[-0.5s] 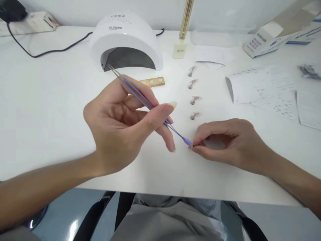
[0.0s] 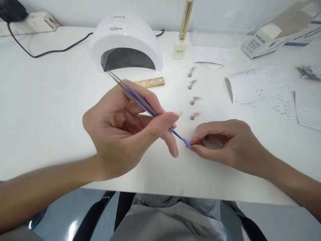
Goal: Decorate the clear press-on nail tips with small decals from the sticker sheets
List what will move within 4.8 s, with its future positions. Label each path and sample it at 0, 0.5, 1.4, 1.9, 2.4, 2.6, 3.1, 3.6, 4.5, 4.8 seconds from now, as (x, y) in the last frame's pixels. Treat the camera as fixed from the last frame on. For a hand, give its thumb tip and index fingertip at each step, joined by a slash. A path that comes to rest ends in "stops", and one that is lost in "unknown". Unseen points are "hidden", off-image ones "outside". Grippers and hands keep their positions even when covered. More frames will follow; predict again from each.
purple tweezers with silicone end: (149, 110) (144, 105) (146, 109) (146, 92) (148, 92) (149, 93) (151, 95) (151, 95) (151, 109) (154, 124)
clear nail tip on metal stand: (190, 145) (190, 144) (189, 145) (196, 147) (187, 154) stops
left hand: (178, 118)/(176, 115) (170, 112)/(165, 111) (176, 110)/(165, 115) (160, 82)/(148, 89) (155, 78)/(144, 84) (157, 79)/(145, 85) (160, 80)/(147, 87) (160, 83)/(149, 88) (174, 107)/(157, 106) unknown
right hand: (193, 147)/(194, 149) (193, 146)/(195, 149) (192, 148)/(195, 151) (197, 151)/(192, 148) (190, 155)/(187, 157) (189, 155)/(186, 156) (194, 164)/(188, 155) (196, 158)/(186, 153) (191, 156)/(186, 156) (193, 156)/(189, 158)

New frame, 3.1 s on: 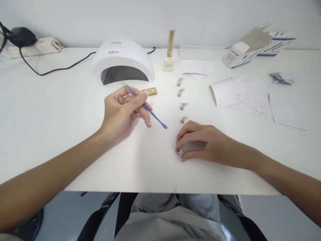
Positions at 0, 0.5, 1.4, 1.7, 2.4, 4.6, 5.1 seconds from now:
purple tweezers with silicone end: (144, 104) (144, 104) (141, 116) (144, 127) (149, 148) (144, 121) (143, 104)
left hand: (150, 93)/(141, 98) (151, 95)/(142, 99) (158, 114)/(145, 114) unknown
right hand: (184, 160)/(178, 154) (184, 155)/(177, 152) (180, 154)/(177, 155) (183, 154)/(179, 156) (183, 155)/(179, 157) (183, 157)/(179, 159) (203, 153)/(188, 147)

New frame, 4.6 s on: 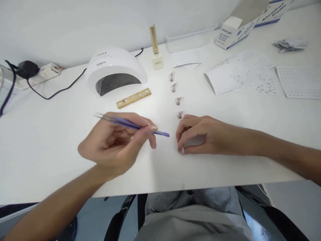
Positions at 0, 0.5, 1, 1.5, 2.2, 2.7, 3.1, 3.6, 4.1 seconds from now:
purple tweezers with silicone end: (133, 126) (133, 108) (138, 119) (139, 118) (129, 112) (90, 92) (101, 98) (85, 93) (81, 93)
clear nail tip on metal stand: (182, 150) (184, 152) (184, 152) (184, 152) (185, 155) (184, 153) (182, 151) (113, 103) (108, 109)
left hand: (152, 126)/(148, 127) (140, 104)/(136, 105) (144, 104)/(146, 105) (144, 102)/(145, 103) (133, 94)/(135, 98) (88, 74)/(96, 77) (97, 77)/(107, 82) (73, 71)/(87, 75) (65, 69)/(80, 73)
right hand: (184, 153)/(181, 155) (202, 147)/(187, 142) (237, 57)/(237, 52) (223, 70)/(230, 51) (188, 163)/(185, 158) (185, 158)/(185, 158) (182, 156)/(181, 153) (114, 104)/(120, 101) (112, 110)/(116, 106)

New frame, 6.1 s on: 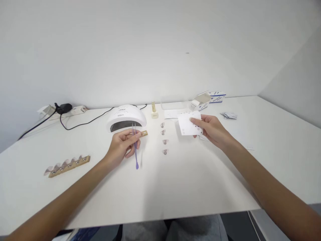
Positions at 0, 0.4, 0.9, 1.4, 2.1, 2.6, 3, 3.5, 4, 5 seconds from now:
purple tweezers with silicone end: (135, 145) (145, 150) (150, 164) (155, 164) stops
curled star sticker sheet: (190, 124) (184, 125) (174, 143) (178, 143) stops
left hand: (140, 133)/(141, 136) (148, 139)/(152, 141) (156, 159)/(158, 164) (159, 164)/(160, 169) (158, 163)/(158, 171) (158, 164)/(159, 171) (157, 164)/(157, 172) (158, 164)/(151, 173) (157, 163)/(153, 173) (157, 163)/(157, 171)
right hand: (192, 118)/(190, 121) (185, 125)/(183, 124) (170, 149)/(168, 146) (170, 151)/(169, 148) (169, 150)/(168, 146) (169, 151)/(168, 145) (168, 149)/(168, 145) (169, 150)/(168, 148) (169, 150)/(167, 145) (167, 150)/(170, 151)

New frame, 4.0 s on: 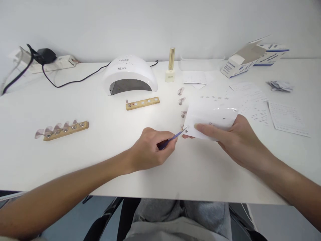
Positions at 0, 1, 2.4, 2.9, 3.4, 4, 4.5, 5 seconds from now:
purple tweezers with silicone end: (168, 141) (167, 141) (169, 137) (168, 141) (168, 141) (170, 144) (164, 133) (161, 127)
curled star sticker sheet: (211, 118) (212, 117) (219, 113) (222, 114) (226, 118) (223, 116) (232, 93) (227, 99)
left hand: (174, 140)/(168, 151) (174, 141)/(173, 150) (175, 137)/(178, 144) (175, 140)/(178, 142) (175, 141)/(176, 144) (176, 142)/(176, 146) (171, 132)/(174, 138) (168, 125)/(170, 131)
right hand: (197, 126)/(192, 117) (196, 125)/(196, 127) (199, 128)/(200, 125) (201, 130)/(204, 134) (203, 134)/(201, 131) (204, 132)/(199, 131) (219, 103)/(222, 112) unknown

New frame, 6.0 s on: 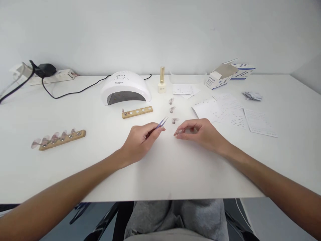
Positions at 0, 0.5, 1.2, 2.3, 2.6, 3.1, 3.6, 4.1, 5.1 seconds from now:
purple tweezers with silicone end: (155, 129) (159, 136) (160, 138) (160, 139) (158, 137) (142, 116) (143, 126) (141, 126) (140, 125)
left hand: (161, 129)/(164, 133) (163, 136)/(163, 137) (163, 137)/(164, 139) (162, 138)/(164, 141) (161, 136)/(163, 138) (145, 109)/(142, 109) (149, 125)/(144, 124) (149, 124)/(143, 124) (144, 123)/(140, 121)

